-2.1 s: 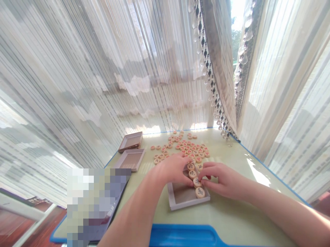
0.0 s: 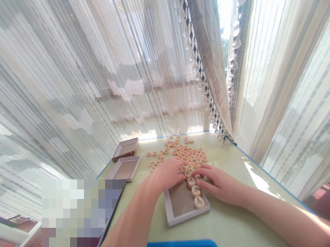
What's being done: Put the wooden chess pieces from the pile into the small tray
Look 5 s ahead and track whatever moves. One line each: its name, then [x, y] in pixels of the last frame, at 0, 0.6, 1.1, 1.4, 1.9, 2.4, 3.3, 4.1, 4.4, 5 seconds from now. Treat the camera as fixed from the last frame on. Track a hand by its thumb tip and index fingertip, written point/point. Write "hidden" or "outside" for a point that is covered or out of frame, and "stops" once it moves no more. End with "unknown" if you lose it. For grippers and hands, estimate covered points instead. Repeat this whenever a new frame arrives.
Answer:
left hand: [185, 177]/[188, 166] [183, 178]/[187, 167] [182, 174]/[185, 166] [181, 185]/[176, 181] [194, 210]/[182, 201] [189, 200]/[183, 197] [172, 159]/[175, 159] [161, 160]/[165, 153] [163, 158]/[168, 153] [171, 162]/[177, 162]
right hand: [199, 181]/[193, 179] [198, 181]/[194, 180] [199, 181]/[194, 180] [205, 187]/[198, 183] [210, 209]/[204, 188] [211, 212]/[202, 186] [206, 161]/[201, 155] [198, 149]/[198, 149] [198, 151]/[194, 151] [202, 150]/[199, 144]

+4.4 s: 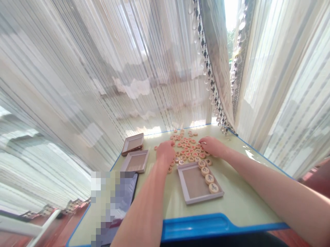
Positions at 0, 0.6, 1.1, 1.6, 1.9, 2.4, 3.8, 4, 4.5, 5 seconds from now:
left hand: [170, 150]/[174, 146] [179, 153]/[184, 153] [172, 150]/[177, 150] [174, 154]/[179, 153] [175, 154]/[179, 155] [180, 156]/[183, 160] [194, 167]/[194, 168] [194, 167]/[195, 169] [193, 167]/[195, 168] [191, 164]/[195, 167]
right hand: [202, 143]/[198, 143] [205, 141]/[202, 136] [193, 173]/[190, 175] [194, 168]/[188, 167] [196, 170]/[192, 173] [198, 167]/[195, 171] [203, 157]/[199, 158] stops

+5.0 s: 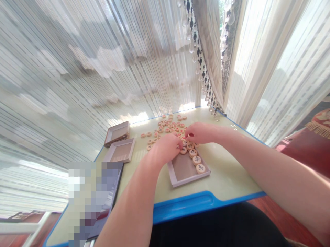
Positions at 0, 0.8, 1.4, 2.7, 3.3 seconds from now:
left hand: [177, 149]/[182, 150] [181, 151]/[183, 152] [182, 146]/[181, 150] [162, 143]/[166, 143] [155, 137]/[161, 133]
right hand: [189, 138]/[188, 141] [184, 138]/[186, 140] [186, 137]/[188, 139] [192, 131]/[190, 132] [188, 127]/[188, 129]

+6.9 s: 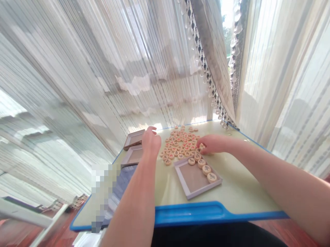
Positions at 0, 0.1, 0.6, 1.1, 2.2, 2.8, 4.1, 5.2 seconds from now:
left hand: [155, 139]/[156, 132] [160, 147]/[161, 142] [171, 160]/[168, 156] [181, 141]/[182, 142] [186, 140]/[186, 142] [183, 146]/[184, 147] [181, 149]/[182, 151] [175, 152]/[176, 154]
right hand: [203, 153]/[198, 149] [203, 153]/[198, 149] [198, 147]/[189, 142] [188, 148]/[182, 138] [187, 144]/[186, 140] [190, 151]/[187, 149] [194, 163]/[189, 160] [193, 151]/[198, 156]

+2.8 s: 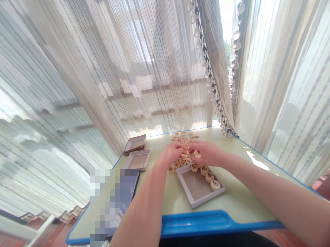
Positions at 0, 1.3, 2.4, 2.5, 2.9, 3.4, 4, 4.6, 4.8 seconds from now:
left hand: [185, 152]/[186, 153] [183, 155]/[185, 157] [177, 158]/[178, 160] unknown
right hand: [192, 157]/[190, 154] [197, 169]/[192, 166] [196, 157]/[201, 162] [195, 157]/[202, 162] [195, 157]/[205, 162] [194, 158]/[204, 162] [194, 157]/[205, 163] [192, 157]/[201, 161] [193, 150]/[199, 155]

